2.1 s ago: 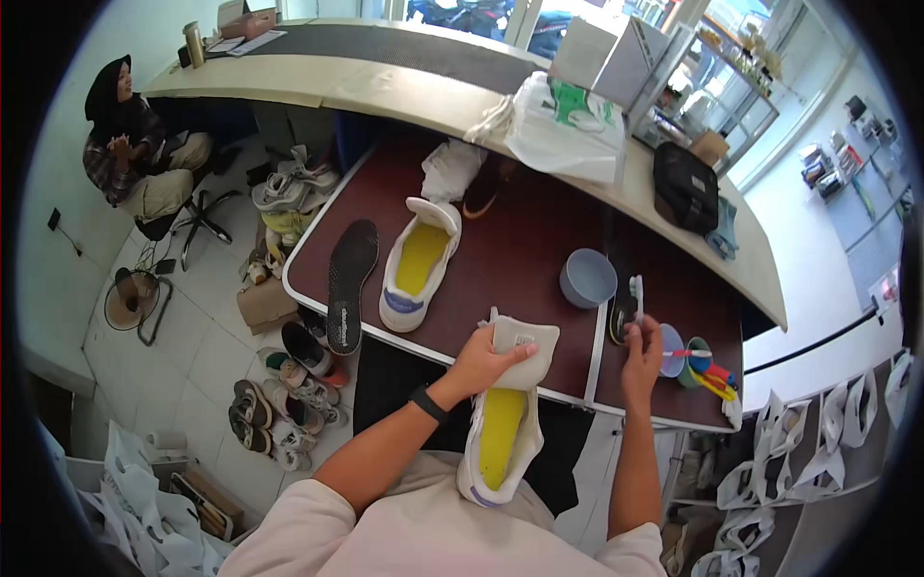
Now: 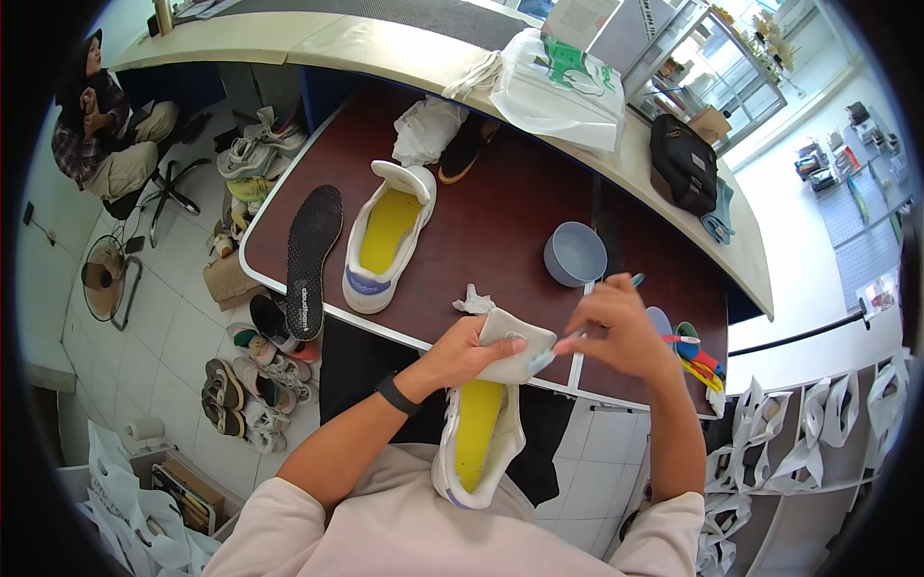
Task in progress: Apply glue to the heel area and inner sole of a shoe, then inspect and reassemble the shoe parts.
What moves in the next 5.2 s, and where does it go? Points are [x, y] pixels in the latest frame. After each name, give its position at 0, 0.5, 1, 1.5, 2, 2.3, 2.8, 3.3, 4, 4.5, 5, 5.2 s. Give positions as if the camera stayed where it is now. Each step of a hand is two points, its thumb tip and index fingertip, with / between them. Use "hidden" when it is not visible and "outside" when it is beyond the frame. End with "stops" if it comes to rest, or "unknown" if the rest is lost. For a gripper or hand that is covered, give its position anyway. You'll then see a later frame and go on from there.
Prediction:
light blue toothbrush: [585, 326] [584, 315] [598, 304] [594, 304] [589, 305] [586, 306] [573, 312] [566, 322] [599, 303] [582, 308] [559, 322] [569, 305]
right hand: [572, 341]/[595, 326] [570, 349]/[592, 323] [573, 337]/[598, 310] [569, 337]/[593, 308] [563, 341]/[583, 313] [559, 338]/[577, 312] [557, 342]/[576, 313] [557, 343]/[578, 316] [570, 332]/[596, 310] [559, 339]/[586, 313] [551, 348]/[573, 316] [545, 337]/[572, 307]

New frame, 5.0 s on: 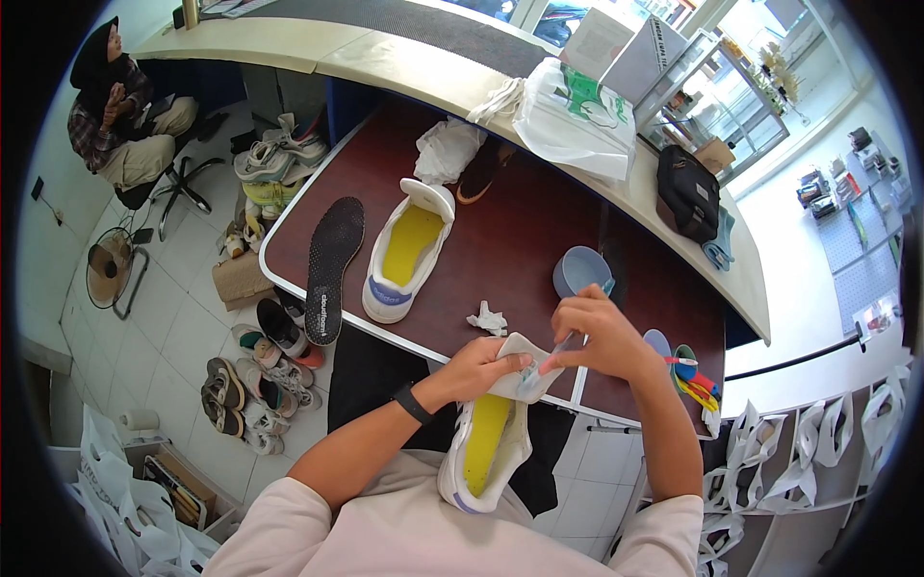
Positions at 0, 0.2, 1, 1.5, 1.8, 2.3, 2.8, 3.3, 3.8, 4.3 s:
light blue toothbrush: [567, 339] [577, 323] [595, 333] [569, 364] [576, 363] [590, 341] [585, 334] [601, 339] stops
left hand: [526, 359]/[533, 361] [525, 356]/[532, 360] [521, 350]/[531, 356] [517, 347]/[526, 352] [514, 347]/[523, 352] [514, 349]/[528, 343] stops
right hand: [559, 363]/[581, 334] [554, 352]/[580, 325] [560, 366]/[595, 332] [553, 378]/[592, 347] [555, 377]/[595, 348] [568, 351]/[606, 330] [569, 340]/[606, 321] [576, 335]/[616, 325] [574, 334]/[614, 330] [574, 337]/[611, 331]

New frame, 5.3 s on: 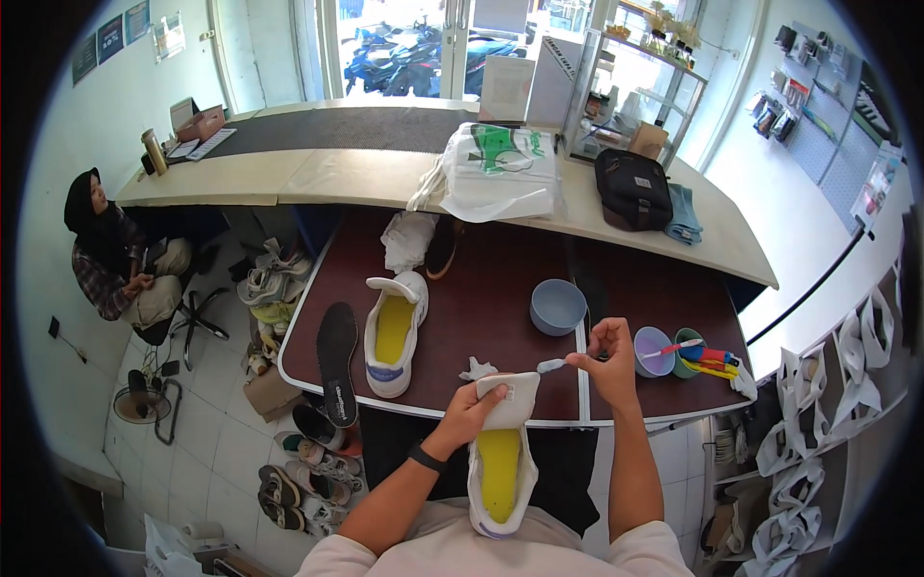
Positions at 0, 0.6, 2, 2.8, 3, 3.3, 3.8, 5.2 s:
light blue toothbrush: [585, 356] [590, 355] [571, 383] [584, 309] stops
small crumpled white tissue: [478, 371] [478, 371] [478, 371] [478, 371] [478, 371] [477, 370] [543, 366] [545, 366]
left hand: [503, 389]/[515, 382] [503, 388]/[515, 383] [502, 381]/[514, 383] [504, 417]/[497, 394] [500, 423]/[493, 409] [501, 408]/[497, 395] [506, 393]/[504, 378] [503, 395]/[505, 381]
right hand: [560, 360]/[592, 336] [562, 361]/[596, 341] [552, 389]/[586, 371] [567, 322]/[572, 317] [503, 369]/[503, 355] [484, 370]/[483, 359] [552, 365]/[552, 359] [539, 368]/[539, 364]

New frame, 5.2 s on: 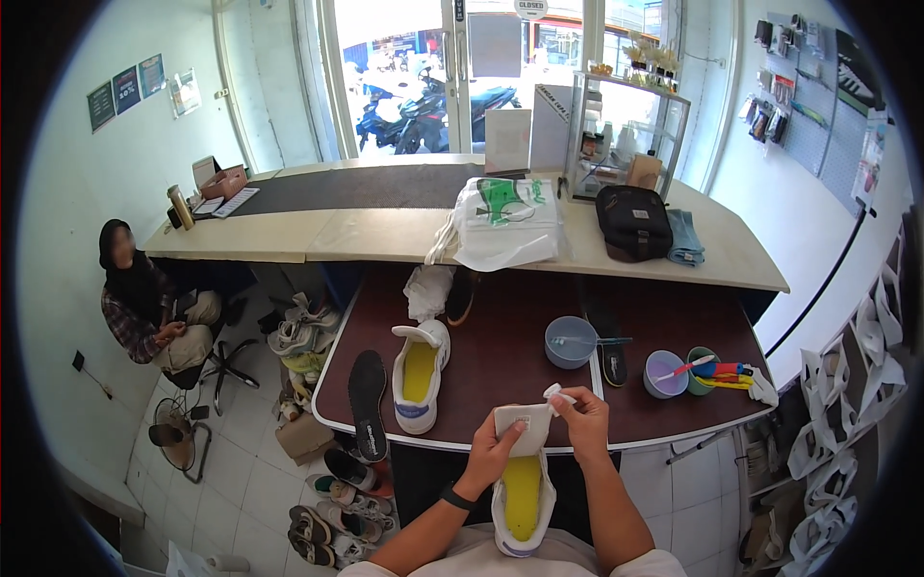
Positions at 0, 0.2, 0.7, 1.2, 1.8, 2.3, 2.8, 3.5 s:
small crumpled white tissue: [557, 395] [541, 397] [555, 393] [543, 405] [548, 374] [542, 402] [523, 417] [527, 350]
right hand: [553, 398]/[554, 394] [548, 401]/[548, 393] [562, 396]/[564, 391] [552, 404]/[556, 401] [551, 369]/[546, 367] [550, 412]/[556, 405] [531, 425]/[535, 420] [532, 362]/[537, 352]

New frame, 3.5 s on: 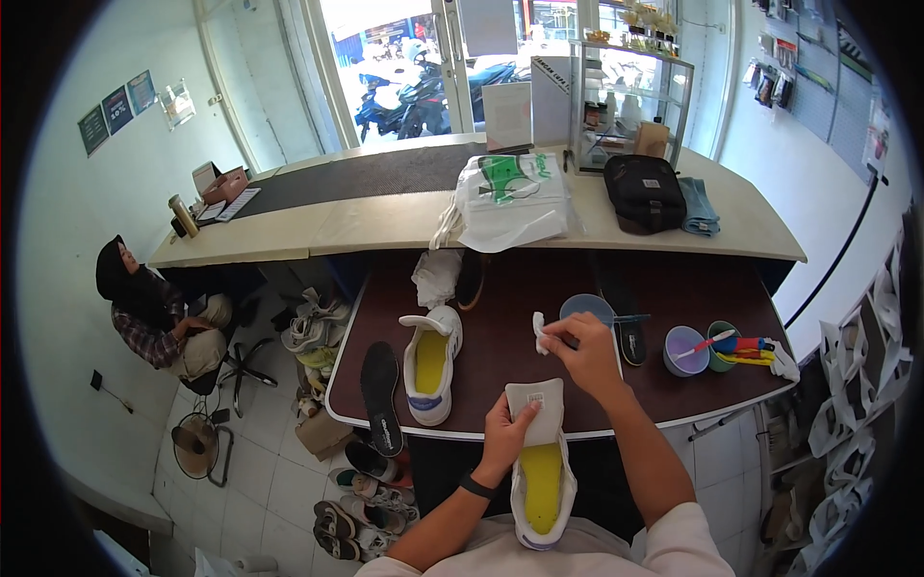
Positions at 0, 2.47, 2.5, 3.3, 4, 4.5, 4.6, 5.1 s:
light blue toothbrush: [619, 319] [614, 344] [613, 344] [613, 342] [628, 335] [615, 364] [599, 376] [585, 352]
small crumpled white tissue: [540, 333] [482, 344] stops
left hand: [536, 403]/[535, 397] [550, 409]/[548, 398] [550, 409]/[548, 398] [551, 407]/[555, 396] [556, 408]/[554, 395] [541, 406]/[540, 395] stops
right hand: [546, 346]/[551, 334] [619, 359]/[623, 349] [618, 360]/[623, 350] [622, 360]/[625, 350] [637, 349]/[637, 337] [620, 366]/[620, 356] [611, 373]/[609, 364] [589, 364]/[581, 360]

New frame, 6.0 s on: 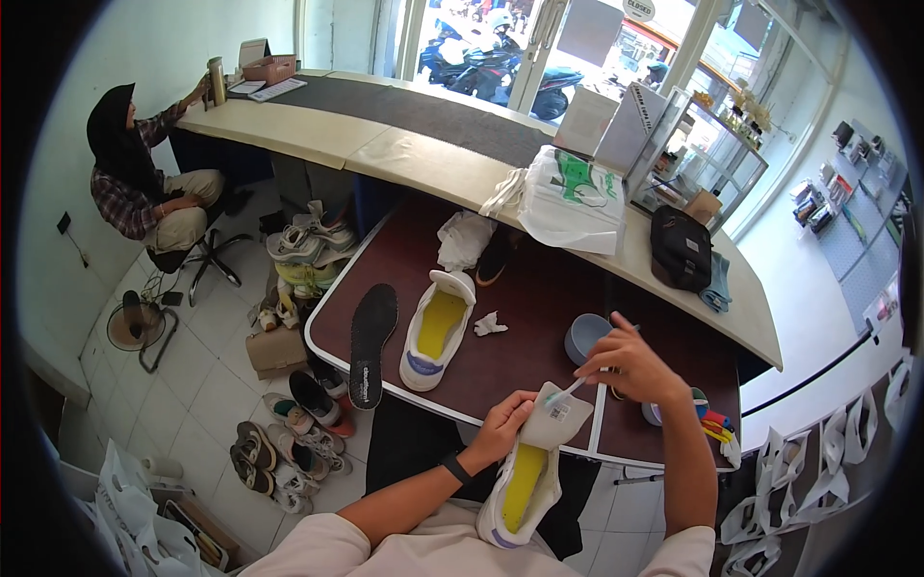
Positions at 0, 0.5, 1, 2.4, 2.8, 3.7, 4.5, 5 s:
white sneaker with yellow inner sole: [528, 469] [527, 471] [527, 469] [526, 472] [529, 486] [530, 488] [531, 486] [523, 473]
light blue toothbrush: [591, 372] [578, 382] [584, 375] [611, 397] [615, 452] [602, 454] [619, 447] [624, 423]
left hand: [530, 404]/[543, 401] [539, 430]/[547, 398] [538, 428]/[546, 399] [537, 432]/[547, 406] [533, 455]/[555, 430] [533, 454]/[550, 441] [537, 453]/[553, 428] [529, 430]/[539, 405]
right hand: [589, 386]/[579, 382] [586, 385]/[575, 379] [586, 385]/[577, 378] [607, 407]/[603, 396] [614, 452]/[616, 436] [608, 460]/[613, 450] [616, 450]/[621, 438] [625, 427]/[622, 419]

